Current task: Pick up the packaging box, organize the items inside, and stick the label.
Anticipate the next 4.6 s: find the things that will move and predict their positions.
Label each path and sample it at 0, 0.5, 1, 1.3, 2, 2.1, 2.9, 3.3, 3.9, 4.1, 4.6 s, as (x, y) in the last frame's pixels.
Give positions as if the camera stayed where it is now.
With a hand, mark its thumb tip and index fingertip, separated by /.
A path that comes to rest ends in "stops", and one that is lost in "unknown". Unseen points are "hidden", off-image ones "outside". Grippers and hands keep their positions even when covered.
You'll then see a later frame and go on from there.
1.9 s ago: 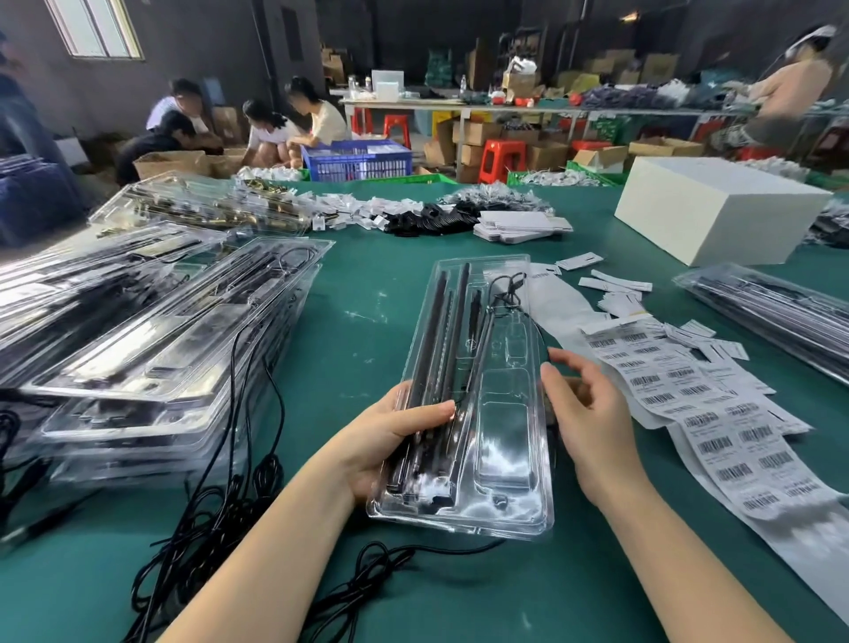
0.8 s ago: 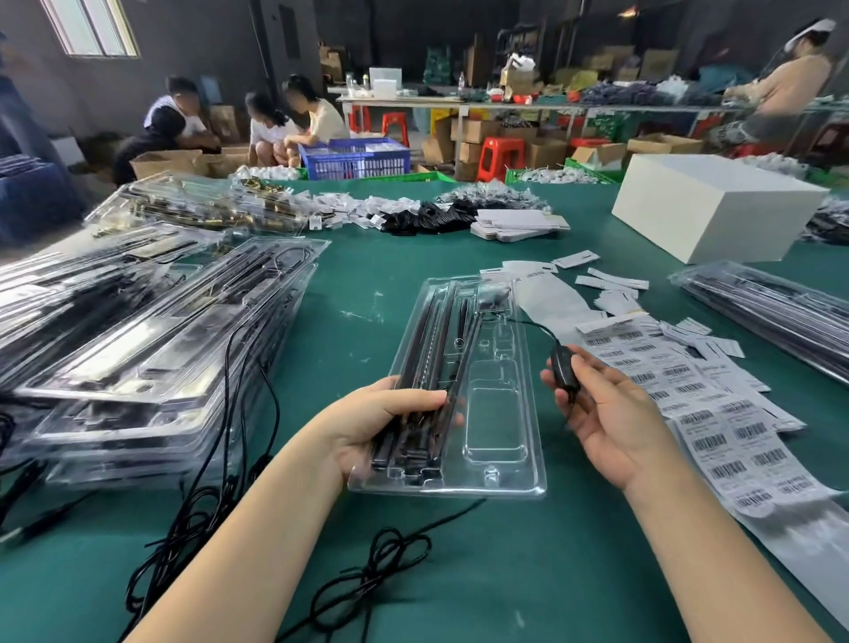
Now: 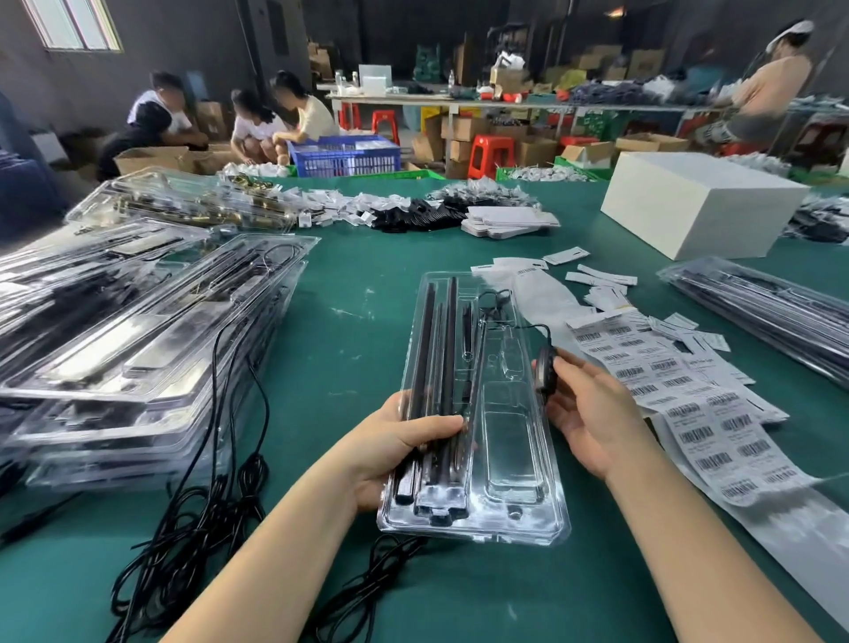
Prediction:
right hand: (548, 362)/(547, 351) (546, 365)/(544, 353) (522, 366)/(525, 362) (531, 370)/(527, 365) (520, 377)/(514, 357) (521, 375)/(512, 354) (507, 396)/(506, 360) (517, 387)/(509, 347) (520, 381)/(508, 354) (518, 380)/(510, 351) (514, 384)/(498, 345)

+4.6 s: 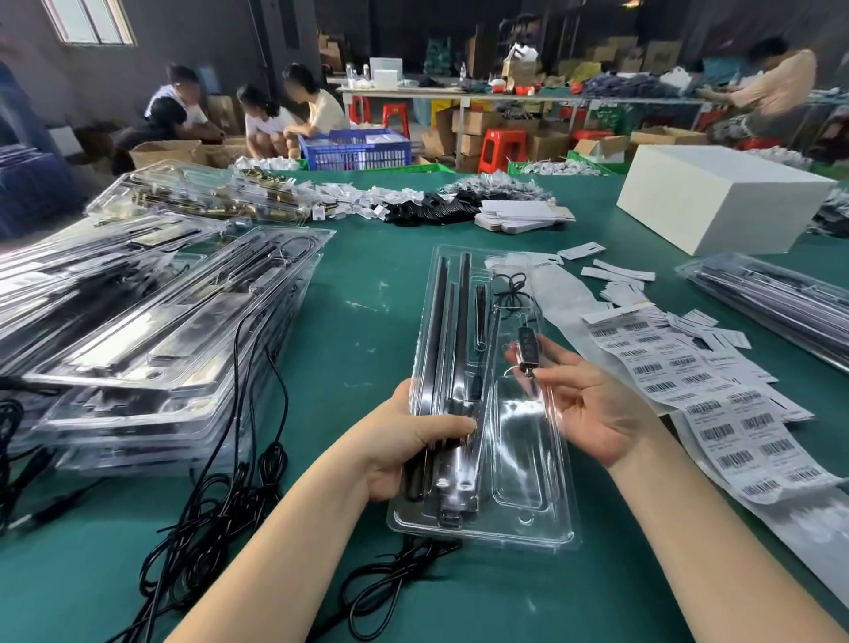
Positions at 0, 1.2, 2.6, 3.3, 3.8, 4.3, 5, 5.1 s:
clear plastic blister pack with black light bars: (484, 391) (490, 405) (490, 408) (421, 364) (426, 369) stops
black USB cable with inline switch: (395, 573) (409, 573) (427, 563) (345, 611) (337, 601) (347, 603) (368, 596) (368, 596)
left hand: (475, 432)/(454, 391) (477, 440)/(466, 409) (466, 383)/(418, 343) (464, 371)/(445, 375) (452, 360)/(440, 373) (439, 358)/(451, 342) (471, 396)/(460, 371) (478, 400)/(466, 374)
right hand: (532, 379)/(516, 340) (516, 321)/(537, 309) (531, 349)/(522, 359) (483, 389)/(480, 371) (440, 392)/(464, 366) (474, 366)/(498, 352) (487, 361)/(504, 354) (488, 362)/(507, 351)

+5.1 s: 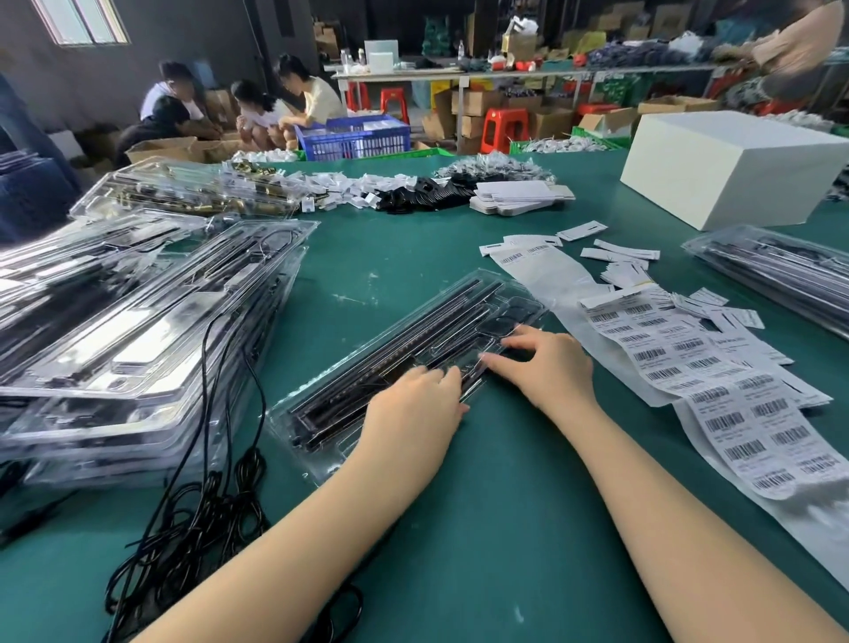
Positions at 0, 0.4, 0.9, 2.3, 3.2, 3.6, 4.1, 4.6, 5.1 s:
black USB cable with inline switch: (338, 613) (338, 613) (338, 613) (331, 602) (327, 609) (327, 609) (327, 609) (324, 601) (462, 379)
left hand: (467, 395)/(455, 367) (464, 392)/(458, 374) (448, 383)/(458, 372) (482, 379)/(479, 342) (460, 394)/(461, 390) (464, 405)/(477, 382) (462, 408)/(481, 377) stops
right hand: (478, 353)/(500, 341) (500, 351)/(506, 346) (502, 353)/(511, 357) (507, 353)/(503, 347) (505, 379)/(490, 361) (498, 381)/(474, 355) (475, 380)/(469, 342) (447, 367)/(449, 370) (460, 370)/(452, 362)

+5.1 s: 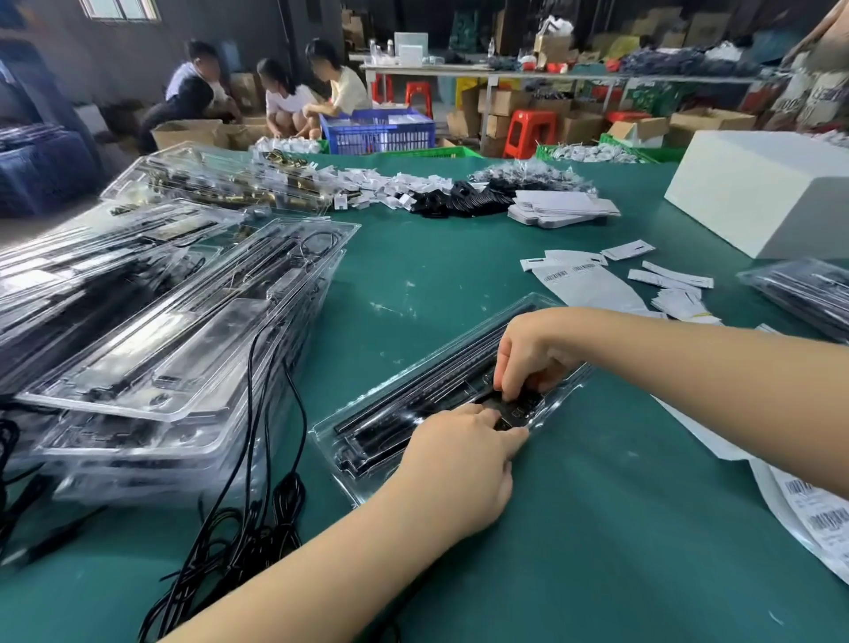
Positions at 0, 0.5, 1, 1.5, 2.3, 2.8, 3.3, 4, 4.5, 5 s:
clear plastic blister pack with black light bars: (451, 394) (449, 389) (465, 379) (435, 400) (438, 407) stops
black USB cable with inline switch: (511, 408) (508, 402) (490, 596) (622, 525) (609, 626) (614, 401) (506, 349) (494, 341) (494, 346) (524, 358)
left hand: (512, 443)/(532, 405) (501, 447)/(514, 418) (525, 379)/(519, 382) (465, 398)/(470, 399) (485, 405)/(541, 406) (526, 352)/(552, 378) (494, 320)/(507, 351) (502, 318)/(497, 351) (517, 327)/(493, 358) (526, 340)/(503, 376)
right hand: (507, 398)/(500, 389) (511, 390)/(496, 378) (462, 588)/(521, 469) (596, 435)/(579, 432) outside (627, 410)/(627, 415) (544, 316)/(544, 312) (493, 359)/(497, 351) (541, 365)/(555, 352) (532, 329)/(537, 320)

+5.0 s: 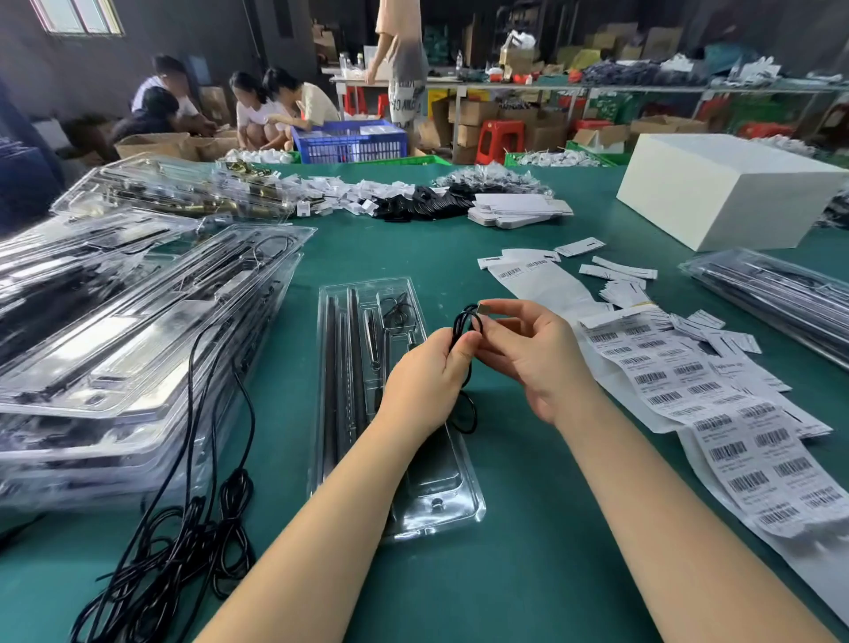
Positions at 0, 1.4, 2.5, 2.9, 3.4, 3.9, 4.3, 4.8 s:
clear plastic blister pack with black light bars: (386, 398) (386, 398) (386, 398) (386, 398) (381, 396) (388, 387) (398, 387) (407, 388)
black USB cable with inline switch: (464, 345) (526, 306) (478, 348) (480, 351) (500, 368) (507, 378) stops
left hand: (470, 330)/(449, 365) (509, 366)/(506, 361) (479, 338)/(486, 346) (481, 357)/(460, 351) (446, 518)/(451, 427) (423, 473)/(429, 439) (408, 495)/(430, 449) (414, 535)/(413, 479)
right hand: (475, 319)/(479, 309) (532, 313)/(523, 336) (469, 363)/(473, 376) (464, 361)/(470, 382) (483, 371)/(485, 384) (491, 385)/(497, 404) (492, 387)/(496, 408) (492, 385)/(499, 411)

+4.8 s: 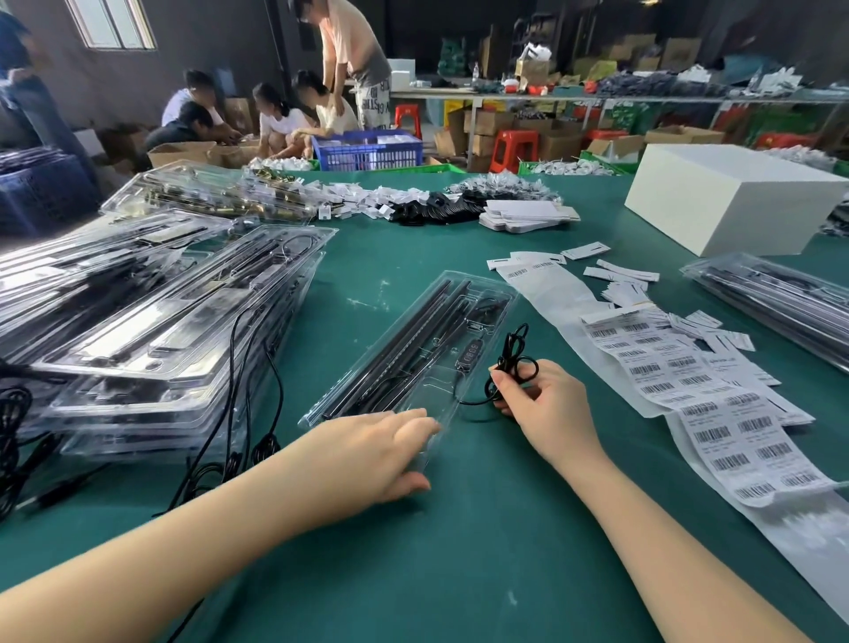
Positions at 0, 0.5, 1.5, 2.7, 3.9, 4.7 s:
black USB cable with inline switch: (508, 365) (509, 365) (429, 433) (415, 413) (427, 407) (438, 400)
left hand: (421, 497)/(421, 450) (389, 458)/(383, 468) (380, 393)/(380, 408) (418, 445)/(417, 410) (428, 448)/(427, 410) (440, 422)/(433, 395)
right hand: (495, 371)/(501, 394) (494, 372)/(499, 392) (463, 403)/(455, 408) (432, 417)/(420, 402) (428, 424)/(427, 414) (438, 401)/(444, 413)

